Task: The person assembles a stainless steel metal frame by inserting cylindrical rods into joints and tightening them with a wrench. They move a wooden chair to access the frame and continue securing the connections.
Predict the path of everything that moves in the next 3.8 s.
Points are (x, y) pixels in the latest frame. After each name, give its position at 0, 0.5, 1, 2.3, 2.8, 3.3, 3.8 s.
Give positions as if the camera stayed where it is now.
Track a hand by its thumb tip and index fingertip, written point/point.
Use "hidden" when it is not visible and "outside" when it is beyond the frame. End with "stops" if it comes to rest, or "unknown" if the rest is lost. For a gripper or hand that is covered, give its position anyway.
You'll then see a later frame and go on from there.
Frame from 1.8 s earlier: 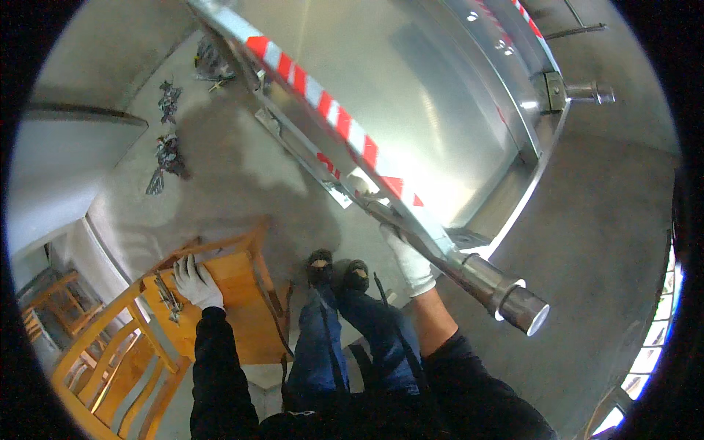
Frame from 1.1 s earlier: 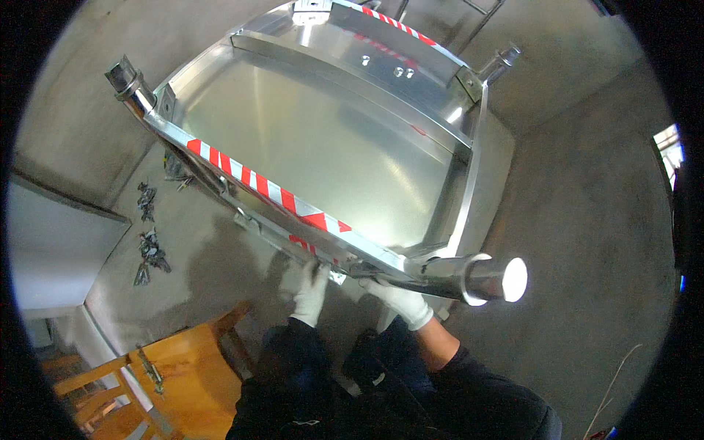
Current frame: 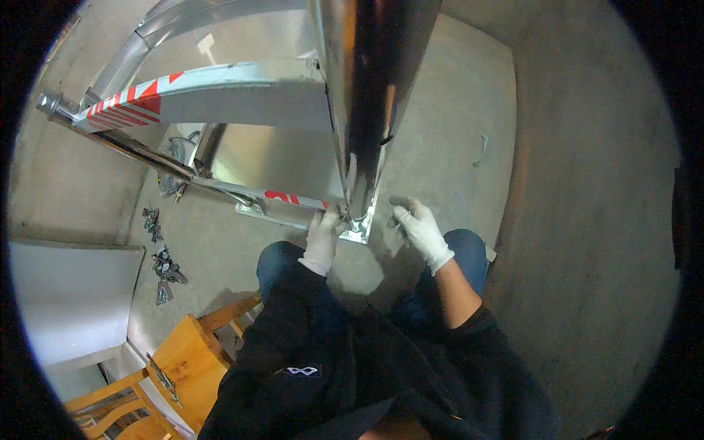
stainless steel frame with shelves: (259, 110) (259, 110) (259, 110) (259, 110) (260, 88) (262, 77) (289, 76)
left hand: (331, 206)/(337, 202) (328, 206)/(329, 202) (327, 212)/(324, 210) (348, 185)/(345, 183) (91, 143)/(106, 124) (97, 137)/(107, 119) (107, 144)/(116, 127)
right hand: (396, 211)/(392, 202) (382, 237)/(374, 229) (373, 231)/(369, 233) (415, 181)/(409, 182) (388, 158)/(379, 154) (397, 149)/(385, 147) (486, 126)/(471, 126)

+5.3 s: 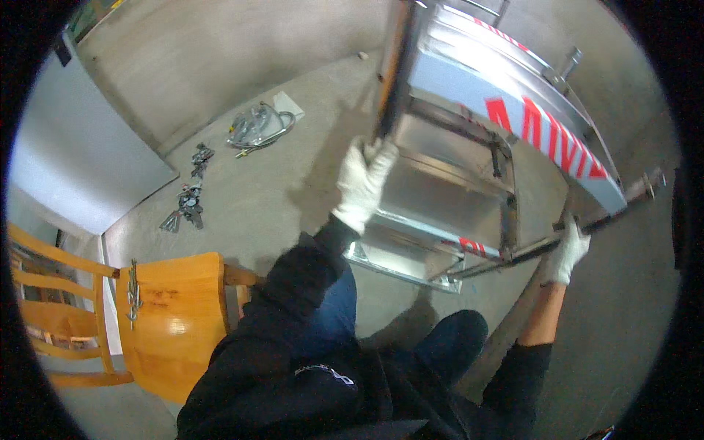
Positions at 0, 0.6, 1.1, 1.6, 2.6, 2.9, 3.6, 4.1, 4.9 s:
stainless steel frame with shelves: (484, 159) (474, 159) (473, 158) (480, 165) (459, 156) (455, 155) (431, 139) (424, 143) (427, 153)
left hand: (390, 146)/(374, 149) (386, 169)/(369, 161) (387, 193)/(361, 178) (389, 196)/(369, 181) (373, 206)/(357, 189) (296, 204)/(292, 200) (256, 159)/(248, 161) (199, 210)/(193, 206) (195, 222)/(185, 212)
right hand: (569, 215)/(574, 215) (566, 228)/(575, 225) (566, 225)/(574, 223) (571, 227)/(579, 224) (581, 253)/(580, 245) (461, 248)/(463, 232) (392, 235)/(393, 225) (419, 259)/(424, 244) (397, 256)/(409, 254)

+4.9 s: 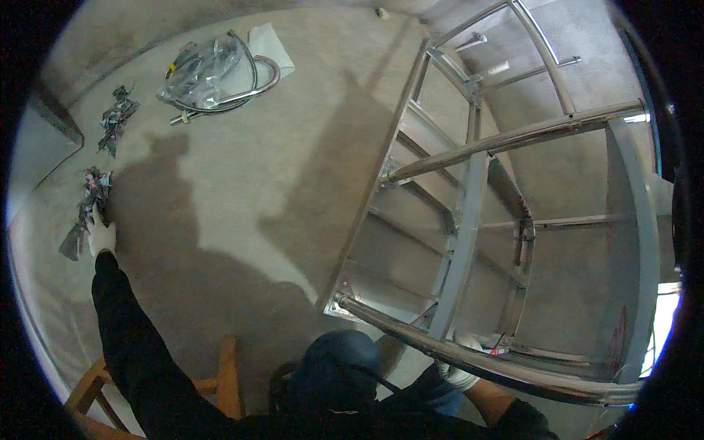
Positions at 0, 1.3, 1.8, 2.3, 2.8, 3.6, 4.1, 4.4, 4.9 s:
stainless steel frame with shelves: (489, 242) (462, 234) (472, 242) (467, 257) (470, 254) (472, 253) (479, 255) (479, 248) (479, 254)
large bundle of crumpled plastic film: (88, 209) (309, 284) (309, 284) (306, 275) (307, 274) (333, 249) (338, 231) (338, 231) hidden
small wad of crumpled plastic film: hidden (150, 241) (236, 213) (318, 257) (321, 257) hidden hidden hidden hidden
left hand: (108, 225)/(92, 207) (200, 197)/(189, 190) (244, 224)/(238, 209) (312, 281)/(320, 255) (312, 280)/(323, 253) (331, 265)/(330, 249) (324, 268)/(317, 264) (322, 251)/(336, 258) (318, 247)/(311, 244)
right hand: (436, 355)/(442, 348) (431, 347)/(441, 323) (430, 353)/(441, 330) (426, 362)/(420, 349) (378, 330)/(374, 315) (412, 338)/(418, 319) (389, 336)/(390, 321) (402, 342)/(403, 324) (404, 354)/(409, 332)

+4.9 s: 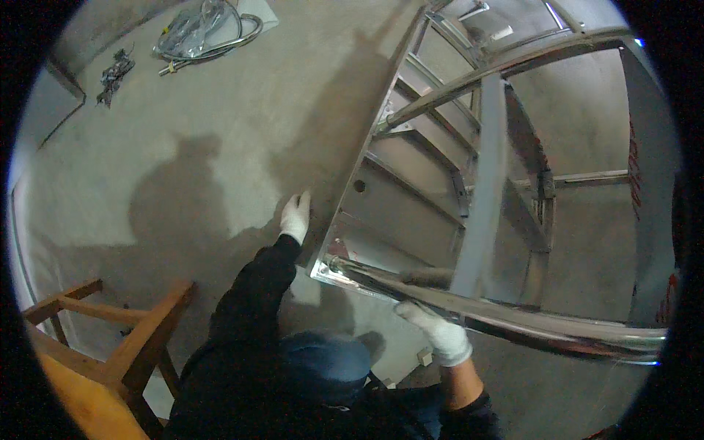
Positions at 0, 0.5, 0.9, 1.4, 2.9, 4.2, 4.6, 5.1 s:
stainless steel frame with shelves: (489, 187) (491, 173) (518, 198) (537, 211) (514, 241) (514, 241) (514, 241) (504, 246)
left hand: (302, 195)/(296, 195) (298, 222)/(287, 216) (308, 133)/(310, 134) (536, 312)/(505, 240) unknown
right hand: (396, 315)/(404, 286) (359, 293)/(360, 274) (384, 315)/(381, 304) (542, 350)/(537, 342) (533, 301)/(529, 290) (482, 340)/(482, 337) (441, 364)/(442, 360) (454, 372)/(456, 368)

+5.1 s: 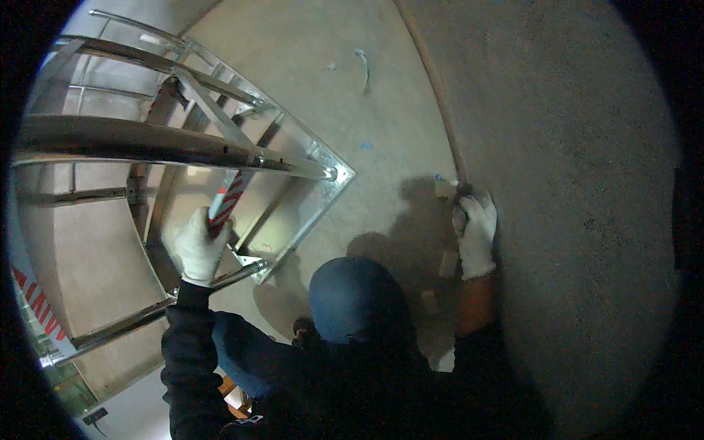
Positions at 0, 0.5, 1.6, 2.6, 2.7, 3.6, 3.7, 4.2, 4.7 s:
stainless steel frame with shelves: (187, 181) (213, 173) (151, 158) (123, 195) stops
dark open-end wrench: (178, 95) (178, 95) (178, 95) hidden hidden (250, 184) (245, 183) (246, 200) (231, 192)
left hand: (223, 223)/(209, 215) (215, 225)/(202, 223) (241, 227)/(225, 225) (173, 116)/(179, 97) (168, 107)/(166, 94) (246, 168)/(267, 161) (241, 171)/(259, 165) (245, 161)/(257, 166) (233, 173)/(246, 152)
right hand: (464, 198)/(462, 190) (434, 269)/(440, 265) (420, 173)/(429, 166) (422, 173)/(435, 156) (427, 171)/(441, 156) (386, 184)/(400, 177) (382, 182)/(396, 174) (364, 187)/(378, 179) (351, 183)/(365, 176)

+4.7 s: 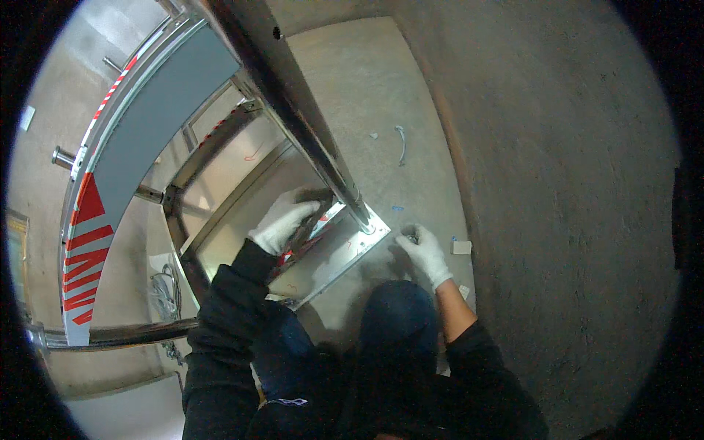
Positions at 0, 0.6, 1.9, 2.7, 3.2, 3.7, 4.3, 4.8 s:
dark open-end wrench: (308, 224) (301, 226) (310, 225) (311, 202) (322, 209) (329, 201) (303, 190) (314, 207)
left hand: (318, 208)/(325, 194) (326, 224)/(328, 204) (329, 212)/(325, 196) (330, 199)/(331, 193) (338, 207)/(336, 192) (330, 211)/(327, 197) (324, 202)/(322, 206) (327, 209)/(327, 201)
right hand: (399, 237)/(406, 233) (397, 228)/(398, 221) (382, 228)/(377, 221) (386, 227)/(381, 221) (382, 227)/(378, 221) (379, 222)/(375, 217) (377, 223)/(373, 217) (374, 223)/(369, 218)

